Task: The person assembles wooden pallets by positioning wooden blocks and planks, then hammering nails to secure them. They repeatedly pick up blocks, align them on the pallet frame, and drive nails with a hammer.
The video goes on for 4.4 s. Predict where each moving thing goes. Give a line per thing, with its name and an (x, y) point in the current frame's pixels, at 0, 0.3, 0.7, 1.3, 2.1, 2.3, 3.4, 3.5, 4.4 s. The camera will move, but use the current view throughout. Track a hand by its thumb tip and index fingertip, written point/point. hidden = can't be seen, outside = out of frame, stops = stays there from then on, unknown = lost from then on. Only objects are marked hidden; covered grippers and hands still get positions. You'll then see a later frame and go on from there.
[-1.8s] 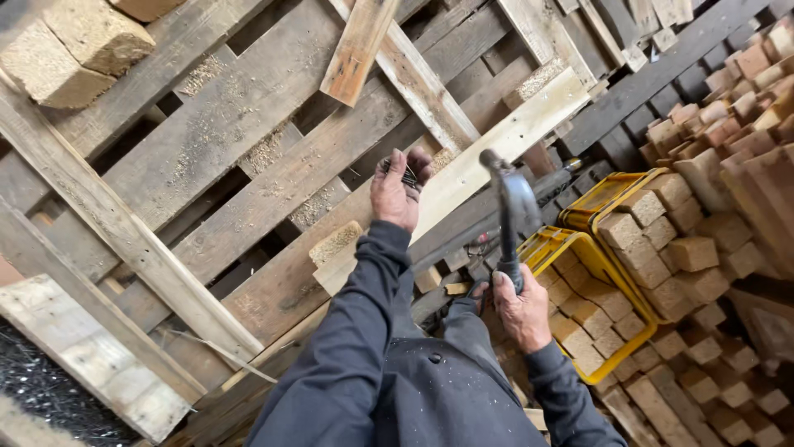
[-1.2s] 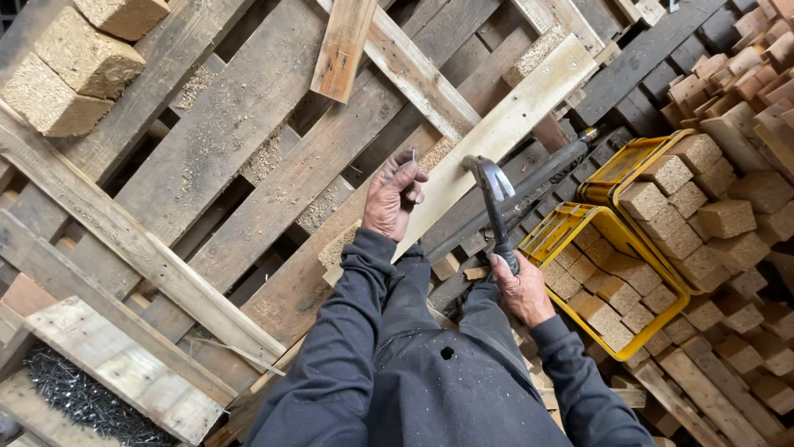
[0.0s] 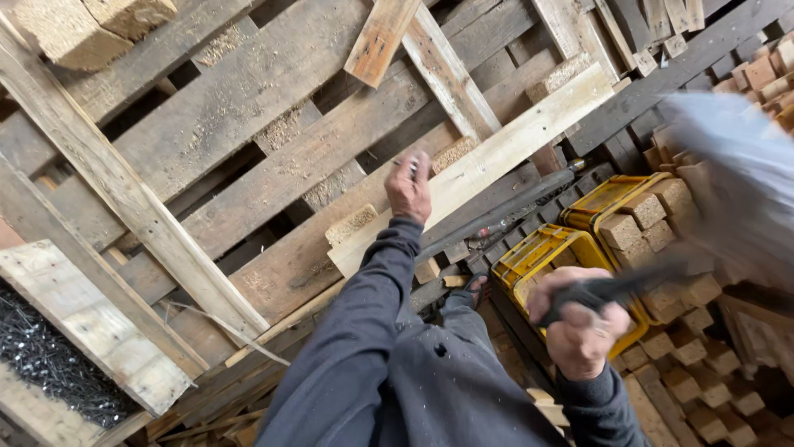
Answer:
claw hammer: (664, 267) (528, 219) (621, 247) (506, 221) (483, 227) (431, 184) (390, 172) stops
pale wooden plank with blocks attached: (478, 169) (476, 168) (475, 166) (475, 167) (472, 162) (474, 165) (460, 174) stops
handful of nails: (412, 166) (410, 151) (406, 150) hidden hidden hidden hidden hidden hidden
left hand: (428, 152)/(427, 140) (415, 140)/(413, 131) (412, 139)/(410, 141) (411, 140)/(405, 131) (385, 136)/(397, 150) (323, 232)/(322, 219) (348, 248)/(339, 243) (349, 249)/(339, 244) (364, 265)/(330, 226)
right hand: (571, 308)/(552, 286) (528, 257)/(520, 266) (529, 252)/(532, 257) (505, 257)/(511, 268) (487, 261)/(493, 273) (458, 227)/(470, 217) (392, 256)/(391, 208) (378, 252)/(370, 197) (364, 260)/(342, 210)

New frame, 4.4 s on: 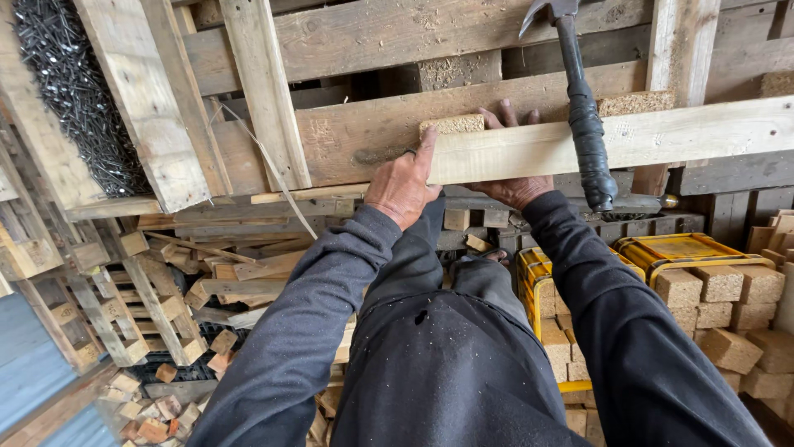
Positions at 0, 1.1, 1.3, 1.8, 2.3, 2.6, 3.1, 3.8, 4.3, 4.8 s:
claw hammer: (581, 99) (581, 99) (582, 79) (546, 93) (439, 146) (449, 152) (533, 239) (548, 291) (532, 251) (540, 248)
pale wooden plank with blocks attached: (614, 142) (642, 132) (642, 132) (642, 132) (651, 127) (655, 124) (651, 130) (660, 128) (634, 131) (645, 133)
left hand: (438, 187)/(430, 123) (395, 177)/(399, 162) (393, 166)/(397, 159) (429, 168)/(438, 172) (462, 167)/(449, 163) (459, 166)/(446, 160) (436, 157)/(419, 120) (444, 153)/(425, 135) (451, 166)/(440, 156) (449, 164)/(436, 154)
right hand: (447, 180)/(455, 113) (575, 148)/(612, 106) (572, 131)/(609, 113) (568, 147)/(594, 133) (489, 170)/(529, 175) (496, 173)/(532, 183) (546, 262)/(547, 248) (547, 318)/(545, 299) (539, 279)/(539, 267) (542, 267)/(530, 266)

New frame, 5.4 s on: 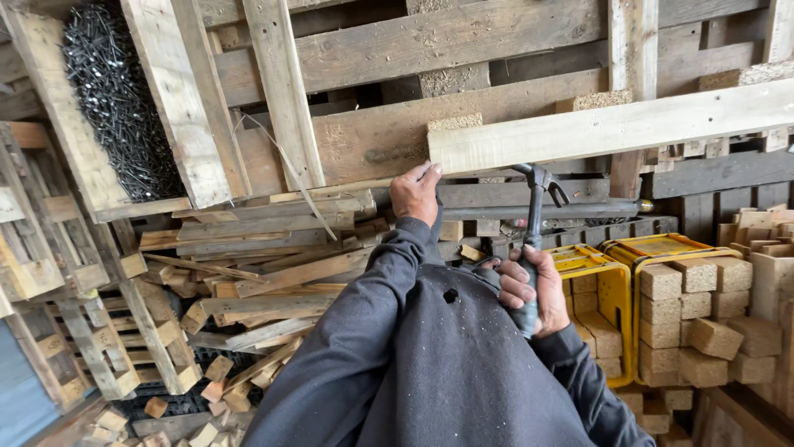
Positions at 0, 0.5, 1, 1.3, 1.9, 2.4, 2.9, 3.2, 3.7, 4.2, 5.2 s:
claw hammer: (533, 238) (513, 224) (508, 234) (509, 230) (564, 271) (555, 263) (617, 261) (601, 234) (537, 216) (527, 211) (527, 218)
handful of nails: hidden hidden hidden hidden hidden hidden (386, 166) (404, 178) (428, 179) (423, 165) hidden
left hand: (438, 166)/(430, 161) (441, 166)/(432, 161) (443, 165)/(432, 162) (444, 164)/(434, 161) (446, 181)/(433, 121) (432, 160)/(435, 122) (402, 158)/(398, 158) (397, 160)/(405, 158) (425, 160)/(430, 159) (418, 140)/(424, 144) (479, 142)/(476, 139)
right hand: (531, 247)/(522, 257) (507, 231)/(497, 242) (503, 238)/(494, 251) (504, 239)/(495, 251) (565, 278)/(554, 288) (556, 270)/(544, 281) (602, 273)/(590, 281) (584, 269)/(590, 279) (531, 251)/(532, 257) (516, 239)/(520, 243) (520, 255)/(523, 265)

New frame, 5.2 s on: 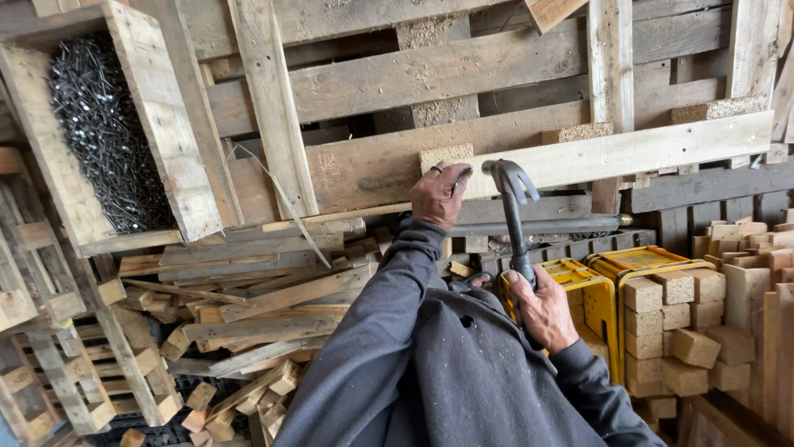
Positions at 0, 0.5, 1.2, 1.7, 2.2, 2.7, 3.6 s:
claw hammer: (517, 242) (543, 233) (570, 218) (525, 232) (527, 232) (516, 230) (537, 220)
pale wooden plank with blocks attached: (602, 156) (609, 153) (595, 155) (591, 154) (591, 153) (585, 153) (590, 158)
handful of nails: hidden hidden (409, 149) (394, 153) (396, 142) (398, 140) (398, 170)
left hand: (469, 171)/(467, 167) (470, 170)/(469, 166) (422, 128)/(418, 130) (400, 138)/(392, 135) (395, 125)/(390, 121) (397, 127)/(397, 131) (384, 151)/(388, 153)
right hand: (512, 279)/(515, 288) (533, 274)/(529, 278) (559, 269)/(547, 272) (533, 245)/(535, 254) (534, 253)/(534, 263) (523, 243)/(530, 247) (520, 257)/(524, 260)

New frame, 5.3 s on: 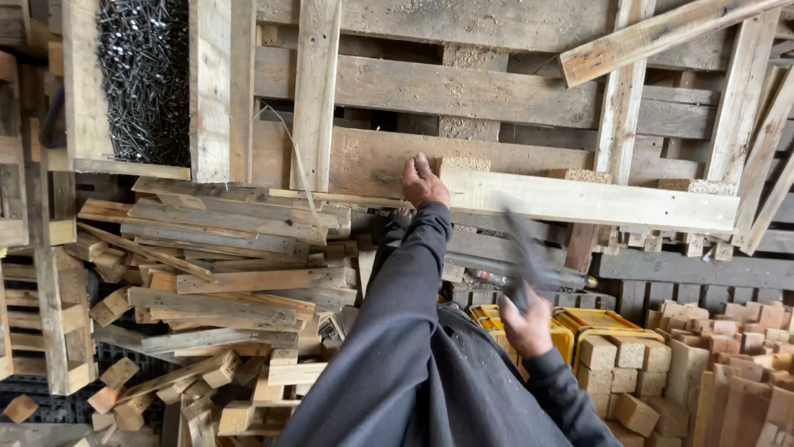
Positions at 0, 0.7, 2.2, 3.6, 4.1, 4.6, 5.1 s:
claw hammer: (521, 263) (666, 191) (475, 96) hidden hidden hidden hidden
pale wooden plank with blocks attached: (589, 201) (586, 202) (590, 194) (614, 404) outside outside hidden
chipboard block: (465, 165) (465, 165) (465, 165) hidden (386, 428) hidden hidden
left hand: (420, 142)/(425, 151) (408, 145)/(409, 153) (415, 157)/(409, 165) (559, 354)/(538, 333) (477, 429)/(475, 400) (464, 431)/(461, 406) (501, 386)/(490, 371)
right hand: (505, 296)/(507, 293) (557, 278)/(542, 274) (474, 123)/(492, 118) (542, 361)/(527, 333) outside outside outside/(402, 446)

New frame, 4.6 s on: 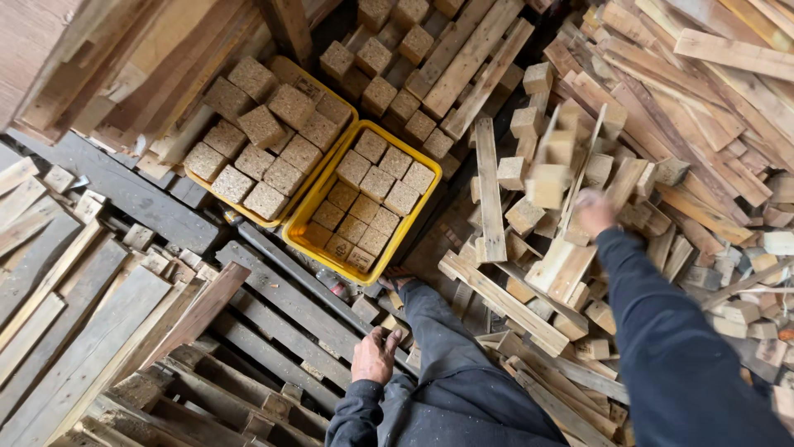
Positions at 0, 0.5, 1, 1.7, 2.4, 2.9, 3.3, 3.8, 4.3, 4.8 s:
left hand: (400, 328)/(389, 335) (339, 347)/(340, 353) (249, 444)/(253, 432) outside outside outside outside outside outside outside
right hand: (574, 189)/(565, 183) (462, 302)/(465, 303) (237, 385)/(239, 376) outside outside outside outside outside outside outside

